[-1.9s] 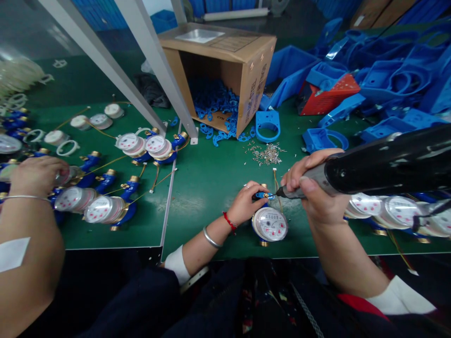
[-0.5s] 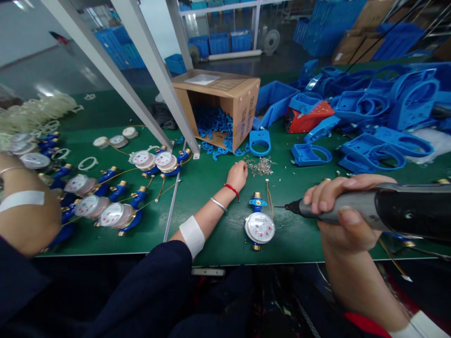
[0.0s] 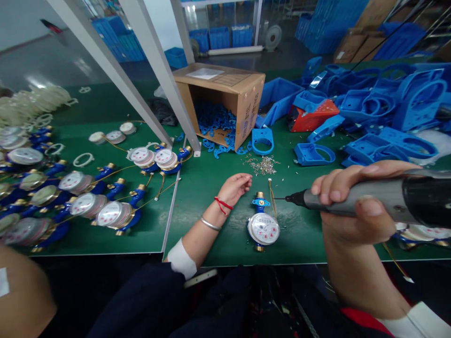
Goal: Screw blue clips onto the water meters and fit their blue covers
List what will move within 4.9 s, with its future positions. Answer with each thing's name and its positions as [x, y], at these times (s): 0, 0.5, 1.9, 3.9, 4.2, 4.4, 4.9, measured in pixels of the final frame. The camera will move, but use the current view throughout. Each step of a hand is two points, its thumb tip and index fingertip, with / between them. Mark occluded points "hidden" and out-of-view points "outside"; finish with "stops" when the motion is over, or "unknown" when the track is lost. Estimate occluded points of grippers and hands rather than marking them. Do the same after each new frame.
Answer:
black and grey electric screwdriver: [391, 199] [322, 174] [292, 159] hidden hidden hidden hidden
water meter with white dial: [264, 228] [264, 228] [266, 229] hidden hidden hidden [316, 208]
water meter with white dial: [166, 159] [166, 159] [166, 159] [164, 158] [170, 168] [198, 204] [268, 228]
small blue clip: [261, 203] [261, 203] [261, 203] hidden hidden hidden [313, 191]
left hand: [251, 177]/[253, 179] [253, 192]/[253, 197] [256, 198]/[259, 201] [178, 161]/[165, 147] [183, 171]/[171, 159] [208, 209]/[198, 188] [282, 244]/[257, 209]
right hand: [358, 202]/[374, 175] [306, 175]/[314, 157] [249, 188]/[254, 172] unknown

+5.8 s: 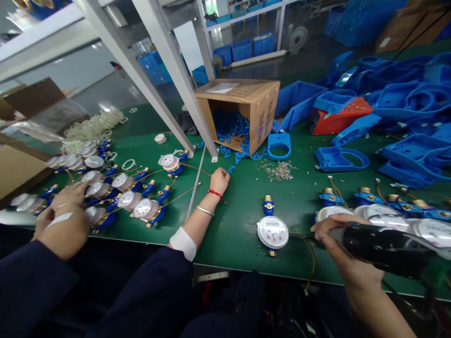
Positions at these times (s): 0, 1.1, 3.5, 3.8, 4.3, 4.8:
black and grey electric screwdriver: [377, 246] [394, 252] hidden hidden hidden [374, 223]
small blue clip: [230, 170] [263, 201] hidden hidden hidden [259, 209]
left hand: [227, 174]/[228, 175] [258, 200]/[256, 199] [267, 213]/[270, 210] [267, 213]/[270, 211] [269, 212]/[272, 214] [267, 210]/[268, 199]

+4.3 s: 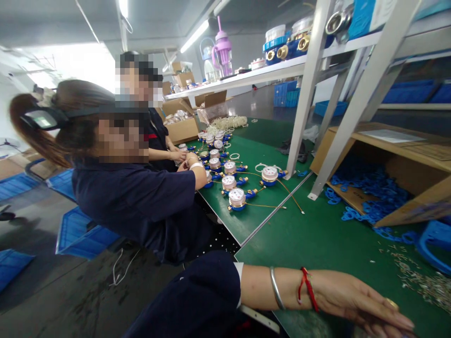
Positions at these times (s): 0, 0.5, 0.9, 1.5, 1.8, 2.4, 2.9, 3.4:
left hand: [397, 329]/outside [401, 325]/[412, 312] [405, 330]/[409, 323] [402, 328]/[405, 320] [403, 329]/[405, 321] [400, 316]/[402, 308] [412, 279]/[417, 285] [424, 312]/[424, 313]

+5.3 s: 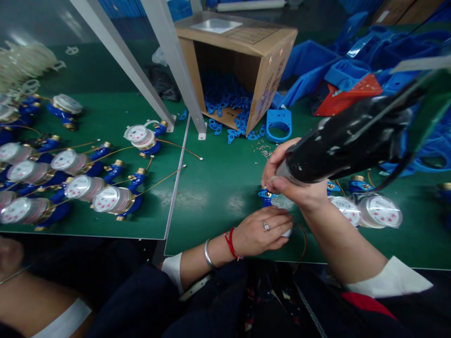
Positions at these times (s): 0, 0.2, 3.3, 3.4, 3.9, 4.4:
black and grey electric screwdriver: [342, 143] [328, 135] hidden hidden hidden [394, 229]
water meter with white dial: [282, 216] [283, 215] hidden hidden hidden outside
water meter with white dial: [140, 137] [140, 137] [178, 162] [206, 184] [296, 227] [285, 224]
left hand: [289, 242]/[296, 226] [289, 241]/[296, 228] [191, 166]/[182, 148] [221, 191]/[214, 170] [332, 250]/[296, 208] [243, 140]/[236, 133]

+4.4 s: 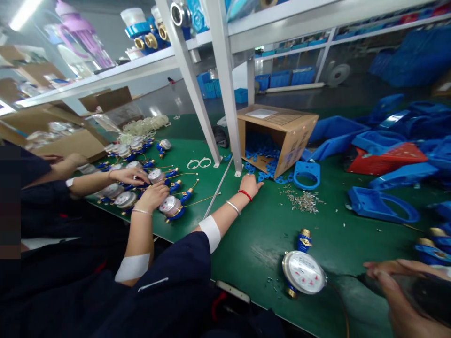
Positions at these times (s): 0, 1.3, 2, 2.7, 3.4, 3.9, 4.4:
black and grey electric screwdriver: [419, 296] outside outside [384, 227] [370, 227] [405, 240] [418, 242]
small blue clip: [261, 178] [307, 239] stops
left hand: [269, 180]/[265, 174] [296, 207]/[296, 204] [303, 219]/[303, 216] [301, 221]/[302, 229] [301, 223]/[302, 231] [304, 236]/[309, 226] [307, 244]/[312, 238]
right hand: [371, 272]/[390, 266] [391, 281]/[418, 275] [422, 262]/[449, 248] [407, 235]/[414, 210] [409, 243]/[412, 216] [391, 237]/[408, 217] [353, 230]/[371, 218]

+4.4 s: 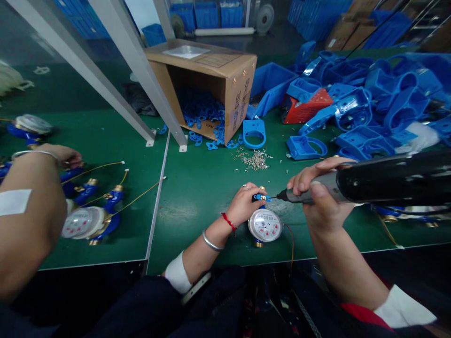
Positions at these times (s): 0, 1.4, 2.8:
black and grey electric screwdriver: [370, 182] [336, 135] [344, 163]
left hand: [265, 202]/[268, 196] [265, 202]/[267, 195] [261, 192]/[263, 186]
right hand: [312, 186]/[325, 168] [296, 141]/[308, 131] [309, 166]/[321, 148]

